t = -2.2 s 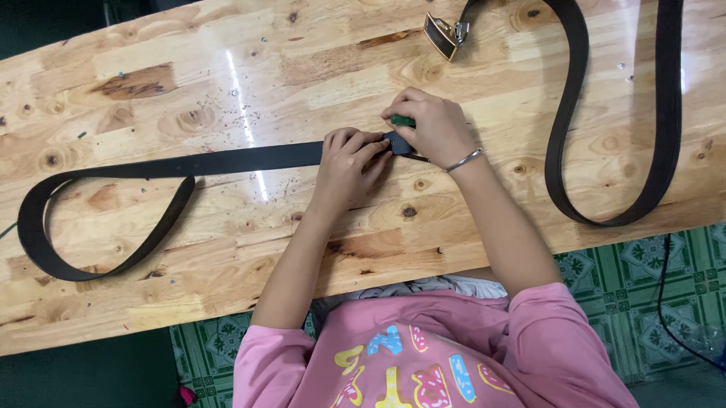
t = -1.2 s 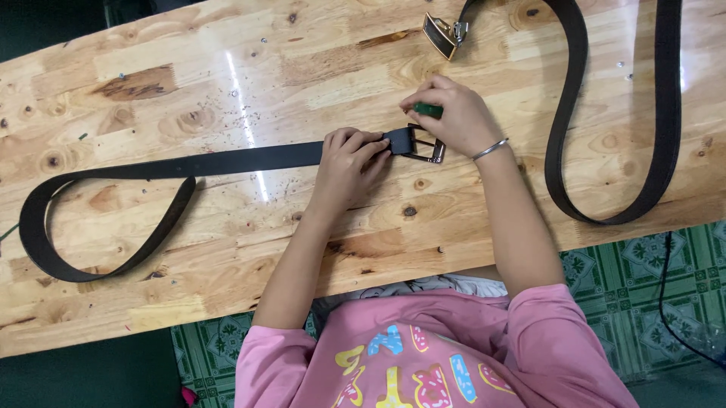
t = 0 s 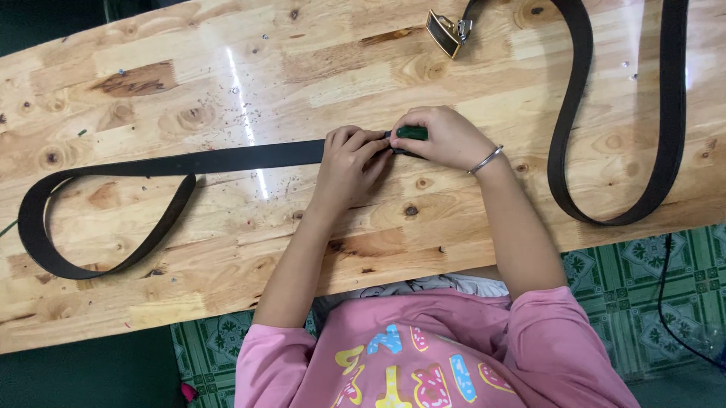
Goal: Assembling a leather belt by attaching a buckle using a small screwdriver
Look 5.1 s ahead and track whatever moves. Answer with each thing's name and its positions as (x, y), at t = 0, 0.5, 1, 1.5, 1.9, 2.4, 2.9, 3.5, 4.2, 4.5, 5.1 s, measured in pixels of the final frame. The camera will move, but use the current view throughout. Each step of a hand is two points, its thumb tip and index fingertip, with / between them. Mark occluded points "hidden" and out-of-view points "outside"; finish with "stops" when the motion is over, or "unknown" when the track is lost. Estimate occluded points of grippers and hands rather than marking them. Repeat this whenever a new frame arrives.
small green-handled screwdriver: (411, 133) (422, 119) (417, 122) (418, 132) stops
black leather belt with pin buckle: (216, 161) (218, 158) (223, 158) (222, 156) (218, 157) (228, 157) stops
left hand: (389, 153)/(390, 143) (385, 149)/(390, 143) (378, 151)/(383, 147) (375, 146)/(378, 142) (378, 141)/(377, 138) (395, 137)/(392, 137) (397, 144)/(399, 138) (396, 139)/(396, 139) (396, 138)/(398, 134) (391, 138)/(394, 133) (394, 144)/(397, 139)
right hand: (395, 146)/(392, 135) (404, 127)/(400, 118) (401, 140)/(399, 126) (403, 146)/(401, 136) (402, 147)/(402, 135) (404, 146)/(402, 132) stops

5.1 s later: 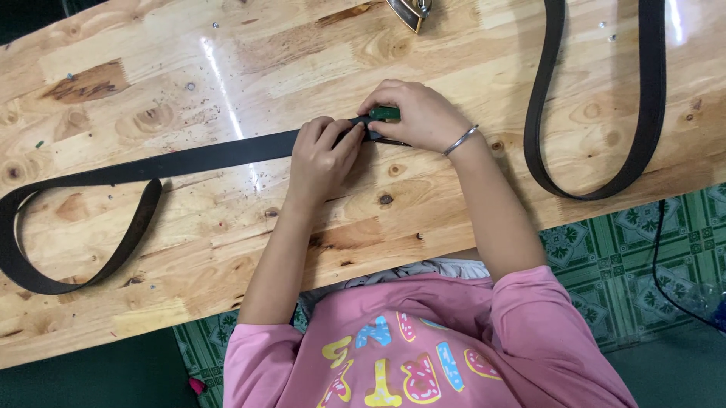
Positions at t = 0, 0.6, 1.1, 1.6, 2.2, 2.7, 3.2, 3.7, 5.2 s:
small green-handled screwdriver: (383, 113) (385, 113) (384, 113) (384, 113) (384, 113) (385, 113) (384, 113) (384, 113) (376, 98)
right hand: (371, 128)/(363, 113) (372, 128)/(364, 114) (372, 130)/(364, 113) (371, 129)/(364, 115) (371, 128)/(363, 112) (373, 128)/(365, 112) (372, 129)/(364, 114) (371, 128)/(363, 114) (371, 82)/(371, 95)

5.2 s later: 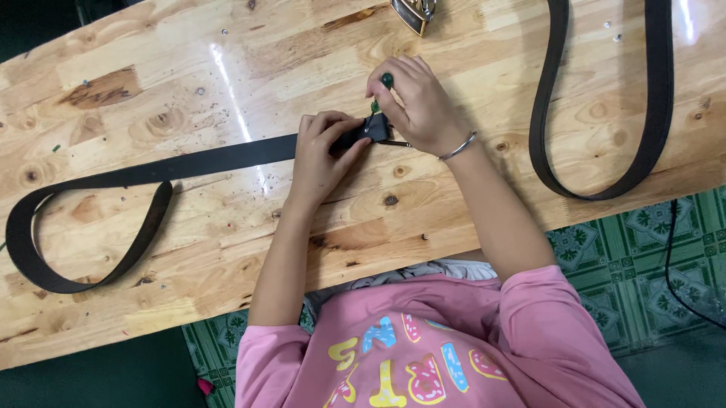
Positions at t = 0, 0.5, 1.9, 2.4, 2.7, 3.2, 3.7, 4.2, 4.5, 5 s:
small green-handled screwdriver: (379, 99) (380, 99) (372, 105) (368, 98) (368, 97) (370, 95) (367, 91) (368, 95) (368, 97) (377, 71)
right hand: (374, 83)/(374, 96) (378, 86)/(375, 94) (357, 102)/(348, 94) (354, 104)/(345, 81) (356, 100)/(348, 80) (372, 97)/(345, 76) (368, 94)/(345, 68) (368, 98)/(347, 72) (357, 104)/(339, 82) (367, 79)/(384, 45)

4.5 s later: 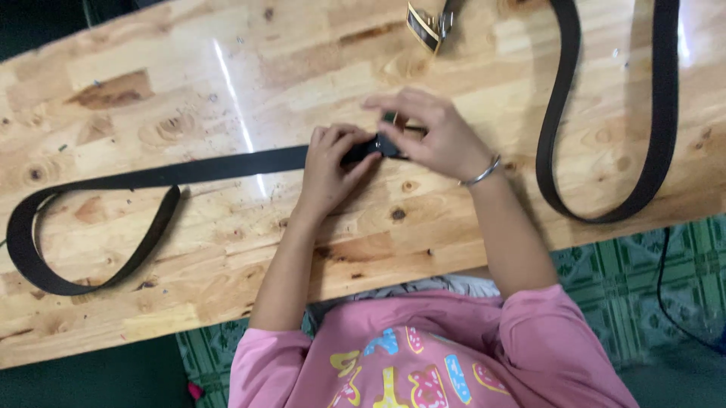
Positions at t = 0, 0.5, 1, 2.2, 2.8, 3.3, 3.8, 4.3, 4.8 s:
small green-handled screwdriver: (388, 118) (398, 93) (393, 104) (373, 132) (374, 129) (375, 125) (378, 122) (374, 132) (381, 128)
right hand: (377, 123)/(361, 102) (388, 100)/(407, 70) (388, 100)/(382, 84) (372, 131)/(348, 118) (378, 126)/(350, 108) (364, 125)/(354, 105) (367, 123)/(361, 107) (357, 134)/(355, 119) (366, 122)/(363, 116)

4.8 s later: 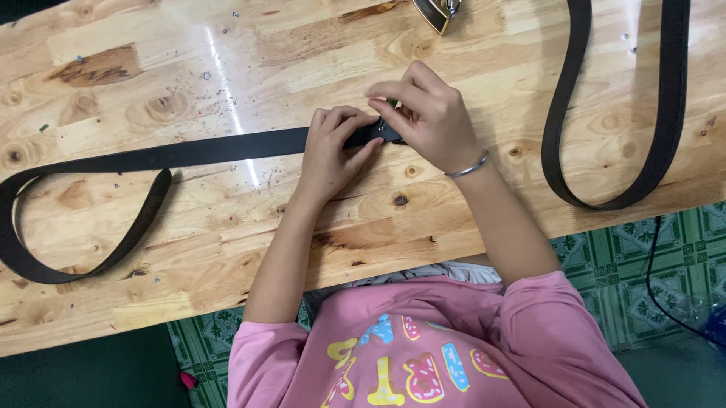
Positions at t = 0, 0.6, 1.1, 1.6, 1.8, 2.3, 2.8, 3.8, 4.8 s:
left hand: (381, 140)/(376, 116) (380, 139)/(377, 117) (380, 140)/(376, 116) (379, 138)/(376, 115) (379, 139)/(377, 116) (379, 140)/(377, 117) (381, 138)/(376, 114) (386, 126)/(372, 113) (391, 150)/(371, 113)
right hand: (373, 100)/(370, 93) (376, 113)/(364, 75) (374, 114)/(363, 84) (389, 104)/(368, 64) (386, 101)/(365, 71) (392, 107)/(364, 75) (396, 105)/(376, 73) (365, 114)/(377, 109) (366, 122)/(372, 117)

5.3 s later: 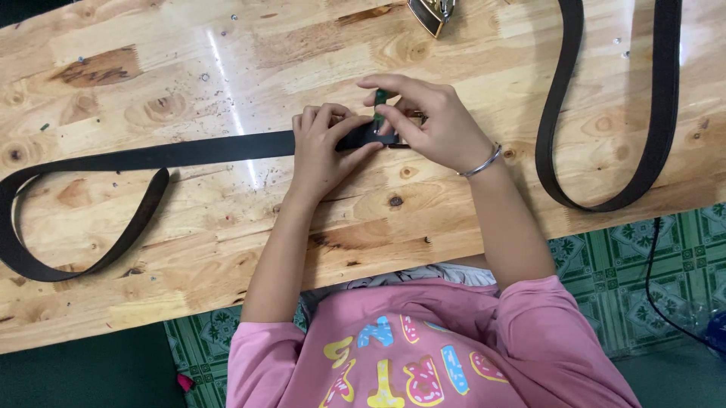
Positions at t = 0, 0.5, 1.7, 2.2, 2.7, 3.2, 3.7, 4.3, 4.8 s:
left hand: (381, 144)/(371, 117) (395, 145)/(374, 114) (386, 157)/(372, 121) (395, 152)/(380, 127) (379, 146)/(373, 119) (380, 151)/(370, 121) (389, 150)/(376, 120) (398, 152)/(378, 125) (382, 150)/(374, 123)
right hand: (379, 112)/(361, 85) (368, 112)/(372, 102) (381, 122)/(353, 108) (376, 119)/(347, 102) (369, 107)/(363, 80) (377, 116)/(357, 93) (376, 111)/(355, 85) (369, 117)/(351, 92) (371, 114)/(364, 88)

